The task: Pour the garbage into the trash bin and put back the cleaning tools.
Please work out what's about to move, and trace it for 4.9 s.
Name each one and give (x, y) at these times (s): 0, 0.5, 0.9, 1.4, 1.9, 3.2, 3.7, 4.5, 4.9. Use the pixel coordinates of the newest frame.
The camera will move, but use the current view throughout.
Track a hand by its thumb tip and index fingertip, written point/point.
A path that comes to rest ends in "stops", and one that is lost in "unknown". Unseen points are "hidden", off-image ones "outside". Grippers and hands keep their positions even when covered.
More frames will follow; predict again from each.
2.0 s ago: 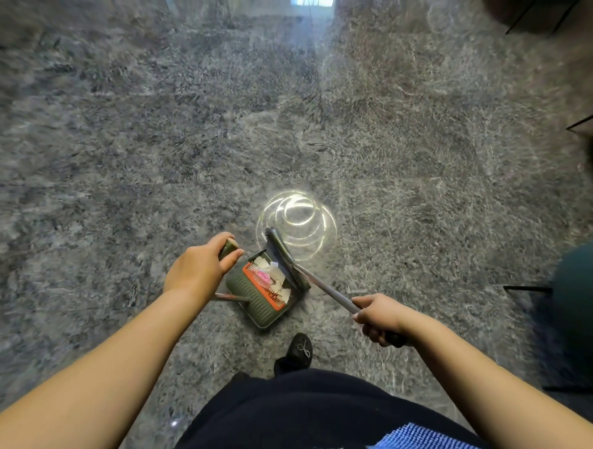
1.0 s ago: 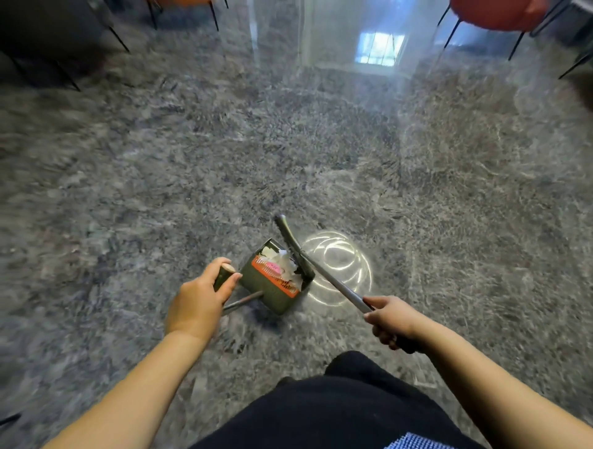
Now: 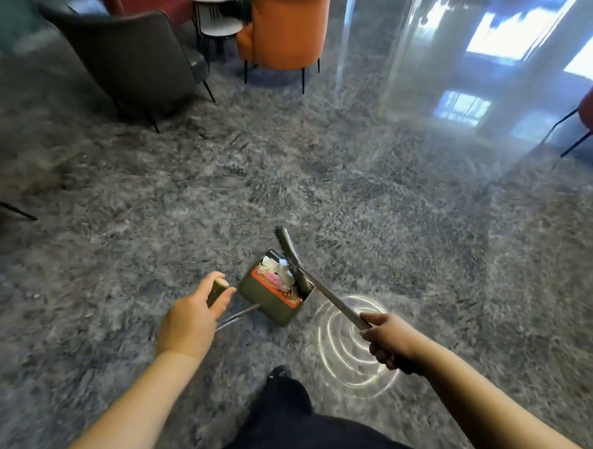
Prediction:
green long-handled dustpan with orange comb: (271, 292) (286, 168) (307, 101) (318, 58) (349, 29) outside outside outside outside
green broom with metal handle: (319, 285) (322, 177) (334, 118) (341, 69) (368, 36) outside outside outside outside
pile of paper scraps and wrappers: (278, 274) (291, 157) (311, 93) (323, 51) (352, 24) outside outside outside outside
left hand: (228, 290)/(222, 279) (253, 156)/(248, 155) (283, 88)/(276, 93) (302, 49)/(299, 49) (334, 21)/(331, 19) outside outside outside outside
right hand: (363, 333)/(354, 314) (352, 208)/(346, 196) (359, 137)/(355, 133) (358, 88)/(355, 81) (381, 50)/(379, 45) outside outside outside outside

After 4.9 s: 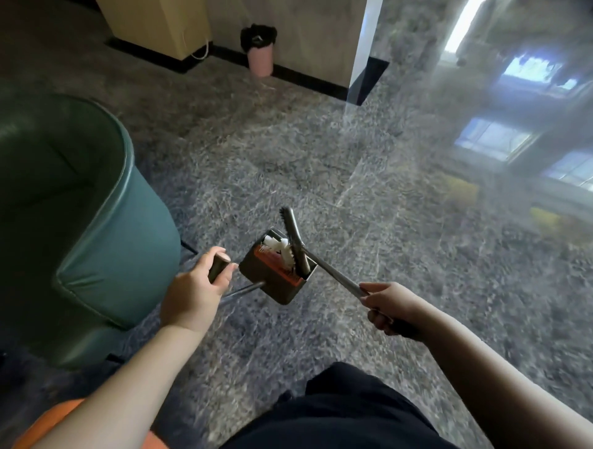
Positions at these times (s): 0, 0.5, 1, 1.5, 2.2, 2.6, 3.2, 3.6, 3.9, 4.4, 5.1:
green long-handled dustpan with orange comb: (274, 272) (269, 150) (236, 81) (240, 32) outside outside outside outside outside outside outside
green broom with metal handle: (322, 262) (304, 144) (266, 86) (263, 31) outside outside outside outside outside outside outside
pile of paper scraps and wrappers: (278, 251) (269, 136) (237, 72) (240, 23) outside outside outside outside outside outside outside
left hand: (233, 267)/(223, 254) (233, 146)/(223, 141) (213, 77)/(205, 74) (218, 26)/(212, 25) outside outside outside outside outside outside outside
right hand: (362, 302)/(353, 294) (336, 161)/(328, 158) (293, 95)/(290, 95) (286, 41)/(281, 37) outside outside outside outside outside outside outside

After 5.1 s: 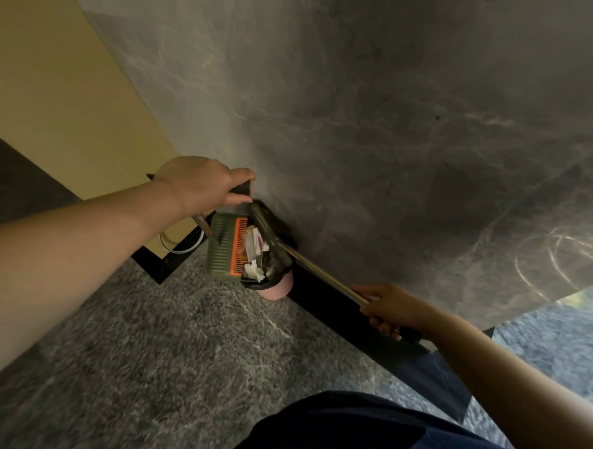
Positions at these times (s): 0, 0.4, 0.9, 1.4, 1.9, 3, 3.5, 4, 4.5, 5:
pile of paper scraps and wrappers: (255, 253) (259, 255) (257, 257) (258, 258) (263, 258) stops
left hand: (250, 199)/(252, 171) (248, 196)/(248, 167) (259, 208)/(258, 184) (264, 204)/(263, 178) (262, 212)/(268, 201) (271, 209)/(269, 193) (273, 226)/(275, 208) (277, 228)/(282, 209) (268, 207)/(271, 188) (268, 206)/(269, 185)
right hand: (365, 308)/(345, 284) (362, 313)/(344, 286) (364, 313)/(344, 287) (367, 313)/(349, 287) (361, 318)/(341, 291) (358, 318)/(338, 291) (359, 319)/(337, 294) (360, 318)/(345, 299) (362, 312)/(346, 283) (360, 312)/(341, 283)

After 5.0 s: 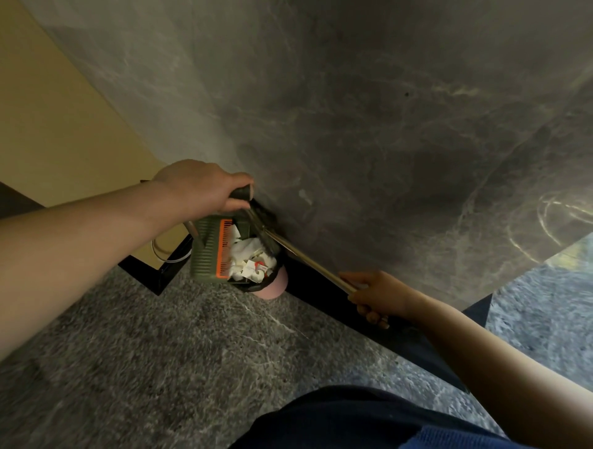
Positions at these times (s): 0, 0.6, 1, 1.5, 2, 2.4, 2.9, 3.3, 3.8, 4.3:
green long-handled dustpan with orange comb: (219, 249) (219, 253) (214, 248) (213, 245) (219, 241) (220, 235) (221, 235) (219, 238) (218, 236) (226, 246)
left hand: (249, 202)/(249, 181) (246, 201)/(244, 180) (244, 207)/(243, 185) (245, 200)/(245, 175) (256, 196)/(254, 174) (260, 193)/(260, 171) (254, 185)/(252, 164) (255, 194)/(254, 173) (254, 184)/(252, 164) (259, 190)/(258, 167)

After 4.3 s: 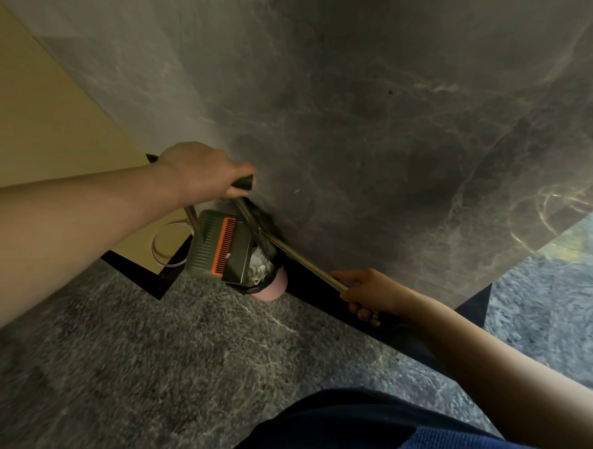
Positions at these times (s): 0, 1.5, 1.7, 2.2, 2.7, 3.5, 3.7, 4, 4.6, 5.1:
green long-handled dustpan with orange comb: (219, 246) (198, 259) (195, 258) (194, 263) (191, 263) (201, 262) (203, 261) (203, 263) (196, 258) (214, 242)
green broom with metal handle: (292, 254) (274, 270) (266, 268) (248, 265) (260, 267) (257, 260) (257, 257) (245, 255) (268, 257) (279, 246)
left hand: (249, 191)/(247, 168) (186, 192)/(173, 178) (178, 191)/(166, 175) (182, 182)/(168, 170) (176, 181)/(162, 169) (178, 175)/(165, 164) (179, 174)/(167, 161) (178, 171)/(163, 159) (174, 177)/(160, 161) (235, 187)/(230, 167)
right hand: (344, 294)/(325, 271) (321, 312)/(304, 295) (312, 309)/(291, 296) (300, 313)/(286, 289) (307, 314)/(291, 295) (306, 308)/(290, 282) (310, 306)/(290, 287) (301, 305)/(285, 282) (324, 305)/(302, 281) (337, 298)/(313, 275)

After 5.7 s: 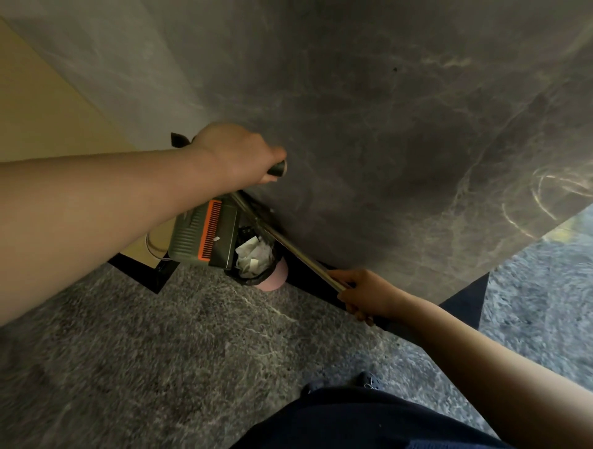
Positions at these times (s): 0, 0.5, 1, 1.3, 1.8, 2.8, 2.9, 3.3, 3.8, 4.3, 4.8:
green long-handled dustpan with orange comb: (205, 231) (208, 235) (215, 233) (212, 232) (188, 278) outside outside (251, 444) (289, 335) (285, 306) (290, 293)
green broom with metal handle: (284, 242) (286, 243) (289, 244) (288, 243) (266, 260) (272, 419) (275, 434) (317, 383) (354, 322) (354, 297) (359, 292)
left hand: (276, 173)/(268, 154) (262, 179)/(255, 159) (268, 178)/(259, 157) (264, 172)/(258, 149) (164, 186)/(147, 171) (159, 376)/(145, 343) (177, 379)/(166, 354) (221, 356)/(208, 340) (261, 290)/(248, 288) (265, 268)/(258, 262) (272, 269)/(262, 263)
right hand: (344, 292)/(321, 269) (347, 294)/(323, 273) (347, 294)/(322, 271) (346, 295)/(321, 271) (327, 313)/(314, 301) outside outside outside/(362, 416) (398, 346)/(390, 357) (401, 322)/(387, 309) (389, 298)/(385, 297)

